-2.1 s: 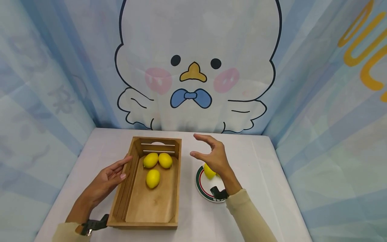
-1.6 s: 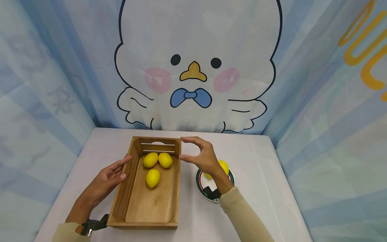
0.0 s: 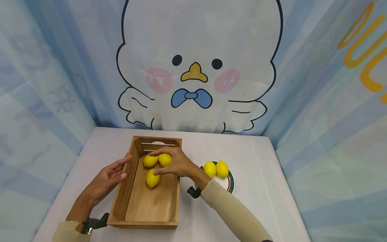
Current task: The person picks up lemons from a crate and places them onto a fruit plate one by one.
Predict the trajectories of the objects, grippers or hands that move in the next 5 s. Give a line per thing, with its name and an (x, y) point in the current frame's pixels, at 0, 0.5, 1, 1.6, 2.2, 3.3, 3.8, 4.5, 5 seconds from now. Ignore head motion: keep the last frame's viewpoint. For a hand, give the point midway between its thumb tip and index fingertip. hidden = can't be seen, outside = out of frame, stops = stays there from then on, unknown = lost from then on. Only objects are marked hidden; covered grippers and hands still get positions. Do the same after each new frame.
yellow lemon: (152, 178) (152, 178) (152, 178) (152, 178) (152, 178) (154, 181) (154, 184) (148, 189) (148, 187)
right hand: (154, 163) (148, 168) (147, 172) (149, 175) (150, 177) (155, 179) (154, 184) (150, 188) (149, 186)

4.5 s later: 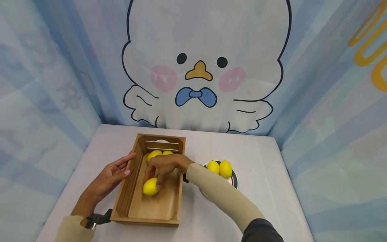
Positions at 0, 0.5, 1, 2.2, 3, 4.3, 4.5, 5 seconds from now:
yellow lemon: (151, 187) (151, 185) (151, 187) (149, 173) (159, 162) (184, 156) (189, 156) (195, 159)
right hand: (153, 186) (152, 184) (153, 185) (153, 171) (163, 161) (188, 155) (192, 155) (198, 158)

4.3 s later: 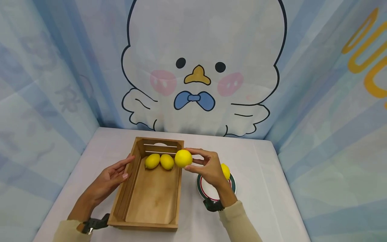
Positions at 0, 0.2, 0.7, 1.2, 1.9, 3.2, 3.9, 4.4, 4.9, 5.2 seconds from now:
yellow lemon: (183, 159) (187, 159) (194, 161) (200, 166) (208, 172) (209, 185) stops
right hand: (187, 157) (190, 158) (197, 161) (203, 165) (210, 171) (210, 183) stops

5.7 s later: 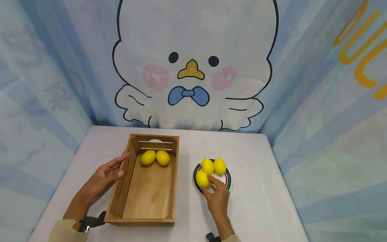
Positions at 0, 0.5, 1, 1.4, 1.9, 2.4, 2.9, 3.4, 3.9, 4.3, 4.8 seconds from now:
right hand: (206, 180) (208, 178) (210, 173) (206, 168) (199, 162) (193, 157) (184, 153) (175, 149) (163, 149) (158, 150) (153, 153)

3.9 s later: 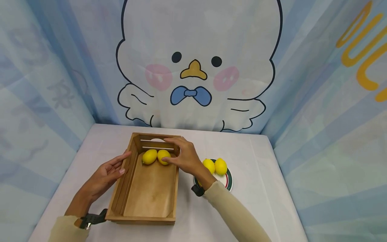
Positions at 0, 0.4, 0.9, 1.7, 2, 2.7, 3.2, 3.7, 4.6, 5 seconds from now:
yellow lemon: (149, 157) (149, 157) (149, 157) (149, 157) (149, 157) (147, 157) (148, 160) (149, 162) (149, 165) (152, 169)
right hand: (165, 149) (160, 150) (155, 152) (149, 154) (147, 155) (147, 157) (147, 158) (148, 159) (150, 165) (152, 169)

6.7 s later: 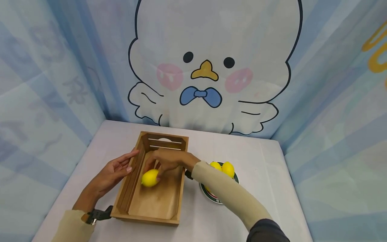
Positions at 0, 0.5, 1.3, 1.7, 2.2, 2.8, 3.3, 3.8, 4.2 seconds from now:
yellow lemon: (151, 178) (149, 179) (151, 176) (156, 174) (164, 173) (180, 171) (191, 171) (200, 173) (204, 174)
right hand: (152, 177) (152, 178) (155, 173) (160, 171) (168, 170) (184, 169) (196, 170) (204, 172) (209, 174)

